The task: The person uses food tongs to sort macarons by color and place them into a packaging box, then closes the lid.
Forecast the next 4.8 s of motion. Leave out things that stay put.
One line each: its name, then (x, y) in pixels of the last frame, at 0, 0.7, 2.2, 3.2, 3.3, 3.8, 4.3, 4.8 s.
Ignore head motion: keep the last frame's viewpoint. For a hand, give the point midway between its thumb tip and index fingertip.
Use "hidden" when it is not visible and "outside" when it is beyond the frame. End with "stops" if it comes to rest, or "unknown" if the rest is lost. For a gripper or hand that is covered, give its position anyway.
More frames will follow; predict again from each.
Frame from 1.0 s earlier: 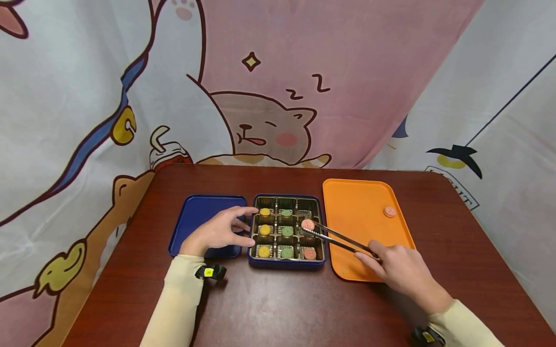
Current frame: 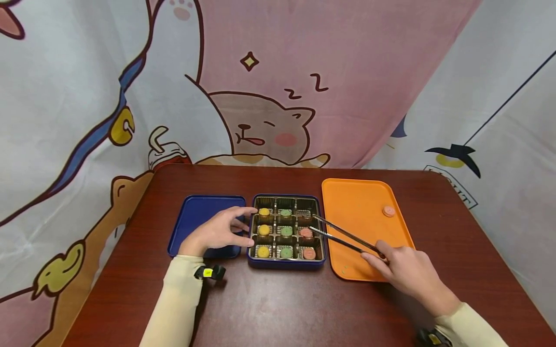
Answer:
metal food tongs: (356, 244) (376, 240) (423, 237) (421, 237) (421, 237) (417, 238) (405, 236) (380, 231)
pink macaron: (388, 210) (388, 210) (388, 210) (387, 211) (386, 211) (382, 211) (369, 209) (342, 206)
right hand: (381, 260) (400, 257) (446, 253) (442, 254) (441, 254) (437, 256) (425, 253) (400, 248)

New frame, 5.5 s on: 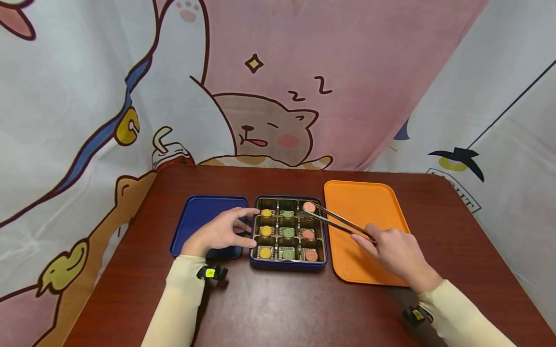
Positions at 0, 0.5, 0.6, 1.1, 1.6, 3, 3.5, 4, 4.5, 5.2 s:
metal food tongs: (349, 227) (350, 228) (349, 227) (351, 227) (365, 223) (455, 238) (454, 242) (454, 246) stops
right hand: (370, 242) (370, 242) (370, 241) (371, 242) (383, 237) (473, 254) (471, 260) (470, 262) (468, 252) (363, 223)

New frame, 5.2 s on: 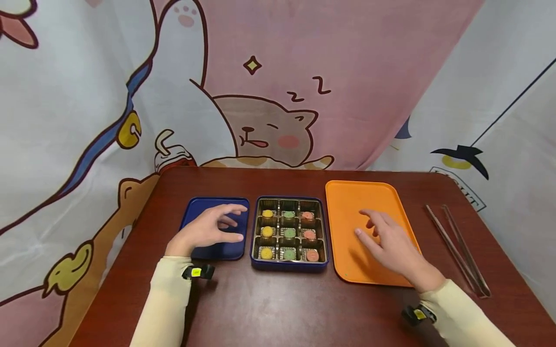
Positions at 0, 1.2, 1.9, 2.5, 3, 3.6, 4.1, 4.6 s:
blue square box lid: (214, 227) (214, 227) (211, 227) (203, 230) (196, 227) (208, 228) (219, 227) (258, 224)
left hand: (250, 224) (189, 226) (192, 226) (183, 228) (174, 227) (181, 223) (193, 222) (231, 220)
right hand: (364, 223) (243, 227) (243, 229) (244, 229) (245, 228) (245, 220) (261, 218) (298, 216)

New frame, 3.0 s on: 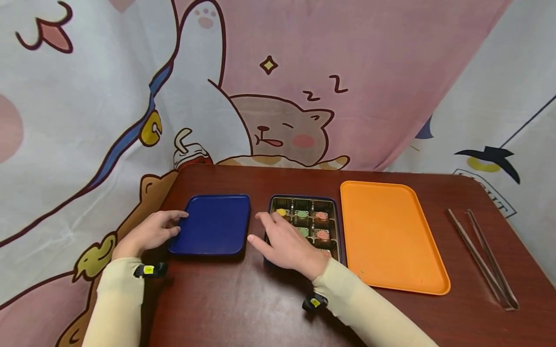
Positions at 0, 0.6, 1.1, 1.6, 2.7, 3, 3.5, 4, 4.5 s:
blue square box lid: (211, 224) (222, 225) (233, 225) (271, 223) (310, 226) (311, 220) (313, 205) (309, 214) (306, 224)
left hand: (191, 223) (197, 220) (208, 219) (244, 218) (279, 216) (278, 211) (278, 207) (281, 196) (281, 207)
right hand: (258, 227) (259, 219) (274, 217) (312, 217) (355, 218) (356, 221) (362, 222) (351, 203) (344, 213)

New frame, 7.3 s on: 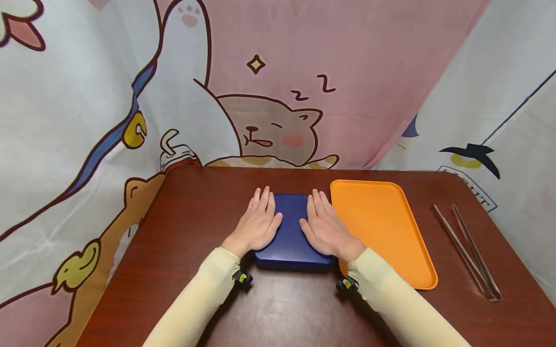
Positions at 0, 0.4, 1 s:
left hand: (283, 203) (283, 210) (288, 231)

